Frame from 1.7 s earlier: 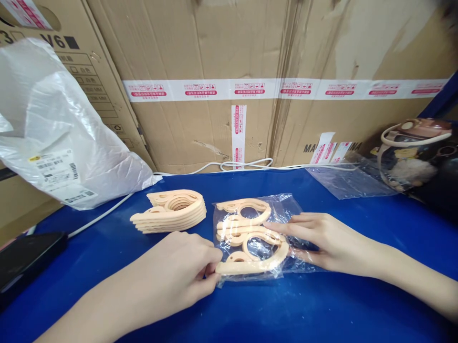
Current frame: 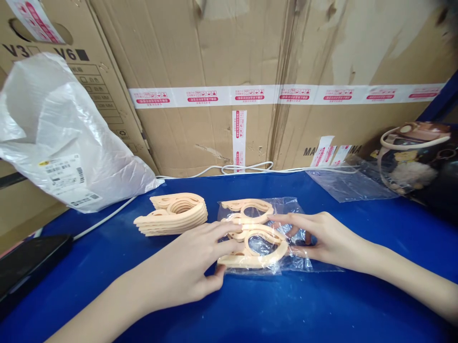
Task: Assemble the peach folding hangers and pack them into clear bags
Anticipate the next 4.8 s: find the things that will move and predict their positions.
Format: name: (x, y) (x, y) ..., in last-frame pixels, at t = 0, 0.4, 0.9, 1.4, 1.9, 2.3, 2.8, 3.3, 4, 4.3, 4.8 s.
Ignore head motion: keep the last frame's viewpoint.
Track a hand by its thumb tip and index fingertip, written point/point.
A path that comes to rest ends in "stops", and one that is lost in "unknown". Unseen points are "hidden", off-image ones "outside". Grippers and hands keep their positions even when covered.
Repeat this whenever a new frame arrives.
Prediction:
clear plastic bag of peach hangers: (263, 237) (264, 237) (266, 244) (269, 247) (269, 247) (269, 247) (269, 247) (269, 247) (270, 243) stops
peach folding hanger: (255, 248) (256, 246) (258, 256) (256, 256) (256, 256) (256, 256) hidden hidden (259, 255) stops
peach folding hanger: (174, 206) (174, 206) (174, 206) (174, 206) (173, 207) (228, 214) (260, 242) (266, 249) (332, 208) (312, 216) (277, 226)
left hand: (218, 265)/(249, 257) (221, 263)/(258, 253) (214, 288)/(266, 270) (170, 216)/(170, 165) (169, 212)/(179, 182) (224, 239)/(229, 194) (262, 279)/(258, 211) (268, 290)/(258, 218) (252, 266)/(252, 217) (252, 269)/(253, 221) (256, 267)/(256, 221)
right hand: (287, 248)/(267, 221) (286, 249)/(267, 217) (291, 238)/(270, 212) (300, 212)/(284, 197) (296, 217)/(283, 204) (300, 217)/(282, 204) (289, 236)/(276, 212) (288, 289)/(272, 221) (335, 215)/(316, 191) (322, 232)/(301, 206) (297, 242)/(277, 201)

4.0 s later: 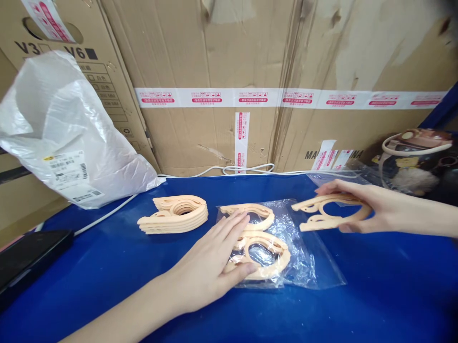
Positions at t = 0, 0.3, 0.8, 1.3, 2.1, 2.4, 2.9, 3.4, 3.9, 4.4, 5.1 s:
clear plastic bag of peach hangers: (270, 245) (271, 244) (270, 245) (269, 247) (273, 249) (272, 248) (259, 237) (247, 212) (243, 184) stops
peach folding hanger: (333, 212) (313, 219) (277, 228) (259, 232) (251, 227) hidden hidden hidden hidden hidden hidden
clear plastic bag: (351, 177) (351, 177) (351, 177) (351, 177) (351, 177) (351, 177) (351, 177) (351, 177) (351, 177) (344, 207) (335, 245)
left hand: (252, 267)/(252, 218) (252, 271)/(253, 222) (256, 269)/(257, 223) (259, 271)/(260, 226) (307, 290)/(299, 235) (297, 258)/(306, 232) (299, 274)/(293, 273) (266, 239)/(267, 236) (264, 206)/(266, 195) (267, 220)/(268, 193) (277, 270)/(277, 231)
right hand: (336, 219)/(317, 195) (322, 235)/(302, 209) (297, 245)/(278, 204) (286, 236)/(275, 206) (288, 204)/(283, 187) (284, 195)/(271, 185) (269, 222)/(253, 212) (254, 199)/(245, 187) (249, 176)/(249, 174) unknown

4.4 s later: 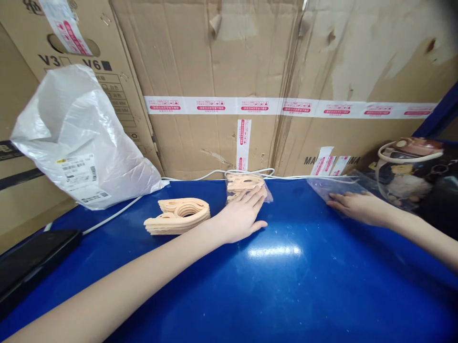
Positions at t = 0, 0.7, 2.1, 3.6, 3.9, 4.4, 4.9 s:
clear plastic bag: (342, 212) (330, 244) (273, 263) (271, 268) (265, 265) (264, 274) (262, 270)
peach folding hanger: (179, 211) (179, 211) (179, 211) (179, 211) (182, 209) (189, 207) (254, 236)
left hand: (267, 222)/(268, 196) (277, 269)/(277, 233) (237, 289)/(231, 232) (220, 287)/(226, 216) (182, 216)/(187, 188) (189, 219)/(194, 190) (256, 270)/(252, 207)

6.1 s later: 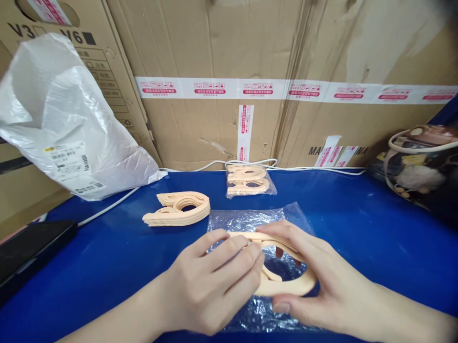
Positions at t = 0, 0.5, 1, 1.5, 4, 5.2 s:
clear plastic bag: (263, 267) (263, 267) (263, 267) (265, 267) (268, 277) (276, 280)
peach folding hanger: (270, 263) (271, 265) (318, 209) (297, 233) hidden (279, 237)
left hand: (249, 277)/(261, 261) (247, 288)/(262, 266) (253, 274)/(258, 214) (257, 298)/(253, 227) (272, 263)/(280, 253) (290, 297)/(292, 248)
right hand: (272, 302)/(261, 232) (271, 302)/(261, 233) (315, 229)/(302, 192) (305, 252)/(285, 215) unknown

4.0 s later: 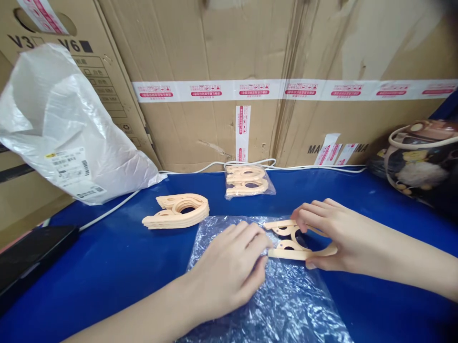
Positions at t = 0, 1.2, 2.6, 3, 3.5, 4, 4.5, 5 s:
clear plastic bag: (265, 278) (273, 281) (272, 277) (290, 272) (281, 271) (281, 270) stops
peach folding hanger: hidden (277, 237) (254, 239) (265, 232) (256, 231) (251, 230) stops
left hand: (269, 264)/(277, 253) (288, 298)/(290, 248) (257, 252)/(260, 227) (247, 242)/(238, 211) (236, 242)/(236, 215) (236, 244)/(240, 216) (241, 243)/(243, 214) (244, 253)/(259, 243)

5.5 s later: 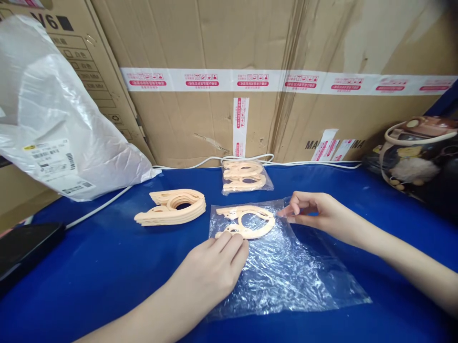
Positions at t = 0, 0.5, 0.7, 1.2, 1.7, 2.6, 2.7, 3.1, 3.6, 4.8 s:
clear plastic bag: (273, 257) (273, 258) (272, 258) (267, 254) (265, 255) (263, 252) stops
peach folding hanger: (173, 203) (173, 203) (173, 203) (173, 203) (173, 203) (175, 202) (175, 203) (211, 206) (261, 249) (293, 247)
left hand: (236, 250)/(245, 241) (236, 248)/(245, 242) (238, 251)/(251, 241) (234, 246)/(251, 236) (226, 244)/(254, 229) (170, 219)/(181, 179) (171, 218)/(180, 179) (214, 229)/(214, 178) (262, 279)/(262, 214) (220, 294)/(239, 228)
right hand: (286, 220)/(300, 217) (283, 222)/(299, 216) (283, 222)/(298, 216) (278, 216)/(292, 205) (282, 227)/(291, 212) (287, 213)/(301, 211) (287, 212)/(301, 211) (285, 227)/(288, 213) (271, 284)/(261, 231) (311, 277)/(296, 239)

